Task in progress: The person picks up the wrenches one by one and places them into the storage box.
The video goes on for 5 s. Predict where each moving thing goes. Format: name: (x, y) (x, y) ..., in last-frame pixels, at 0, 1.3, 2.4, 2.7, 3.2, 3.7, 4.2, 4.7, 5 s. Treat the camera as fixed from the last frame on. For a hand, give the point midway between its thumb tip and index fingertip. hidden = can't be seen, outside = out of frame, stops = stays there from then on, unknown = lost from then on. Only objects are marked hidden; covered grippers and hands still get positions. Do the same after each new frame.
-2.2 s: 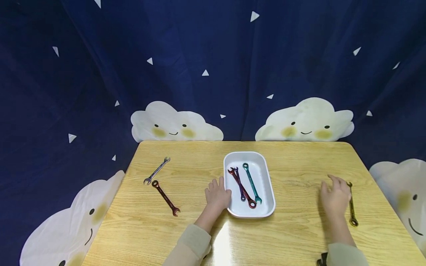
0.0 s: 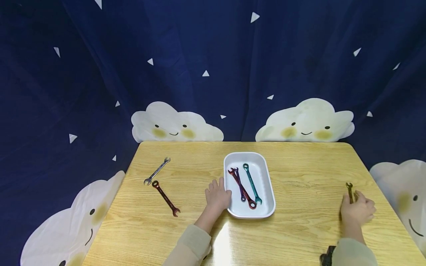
gold combination wrench: (352, 204) (355, 203) (355, 202) (355, 202) (355, 201) (353, 200) (348, 195) (336, 188) (329, 185)
right hand: (356, 193) (354, 194) (356, 194) (357, 195) (356, 193) (355, 193) (349, 187) (335, 180) (328, 177)

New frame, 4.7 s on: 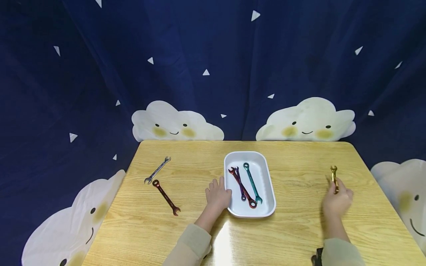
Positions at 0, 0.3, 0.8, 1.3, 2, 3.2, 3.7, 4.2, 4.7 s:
gold combination wrench: (336, 188) (330, 185) (318, 180) (308, 177) (297, 173) (277, 169) (269, 167) (262, 169) (255, 173)
right hand: (336, 180) (329, 177) (317, 173) (307, 170) (296, 166) (275, 162) (268, 161) (259, 163) (252, 165)

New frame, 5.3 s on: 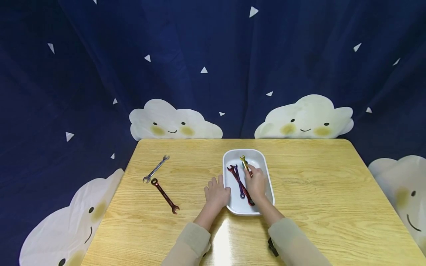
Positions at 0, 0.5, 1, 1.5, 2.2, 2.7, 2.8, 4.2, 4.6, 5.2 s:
gold combination wrench: (251, 175) (249, 179) (247, 183) stops
right hand: (247, 167) (246, 170) (245, 174) (244, 176) (244, 177) (245, 176) (246, 176) (267, 174) (268, 176) (269, 177)

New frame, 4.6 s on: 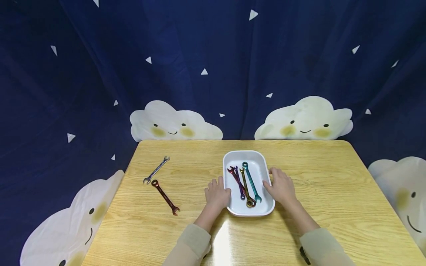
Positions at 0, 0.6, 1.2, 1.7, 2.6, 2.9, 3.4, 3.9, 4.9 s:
left hand: (227, 185) (227, 184) (227, 184) (226, 183) (221, 181) (211, 179) (194, 180) (179, 181) (163, 187)

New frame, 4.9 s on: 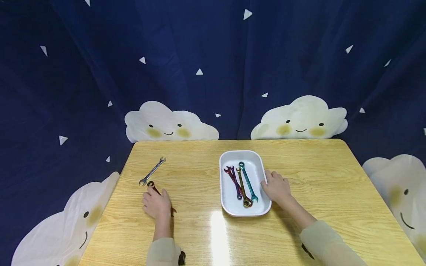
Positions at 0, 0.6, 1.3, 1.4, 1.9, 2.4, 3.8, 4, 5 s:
dark red combination wrench: (162, 198) (161, 197) (163, 197) (163, 196) (163, 197) (163, 197) (162, 199) (163, 198) (178, 187)
left hand: (159, 188) (159, 190) (159, 190) (159, 190) (160, 190) (160, 189) (164, 189) (165, 188) (180, 177)

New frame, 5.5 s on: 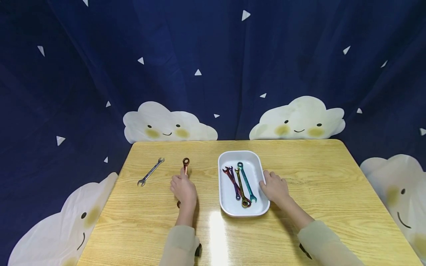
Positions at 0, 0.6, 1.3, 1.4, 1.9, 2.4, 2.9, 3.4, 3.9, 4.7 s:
dark red combination wrench: (183, 183) (196, 177) (211, 173) (213, 173) (222, 173) (229, 173) (233, 173) (234, 175) (235, 178) (235, 182)
left hand: (187, 172) (201, 166) (216, 163) (218, 163) (227, 164) (235, 165) (238, 165) (240, 166) (240, 169) (241, 173)

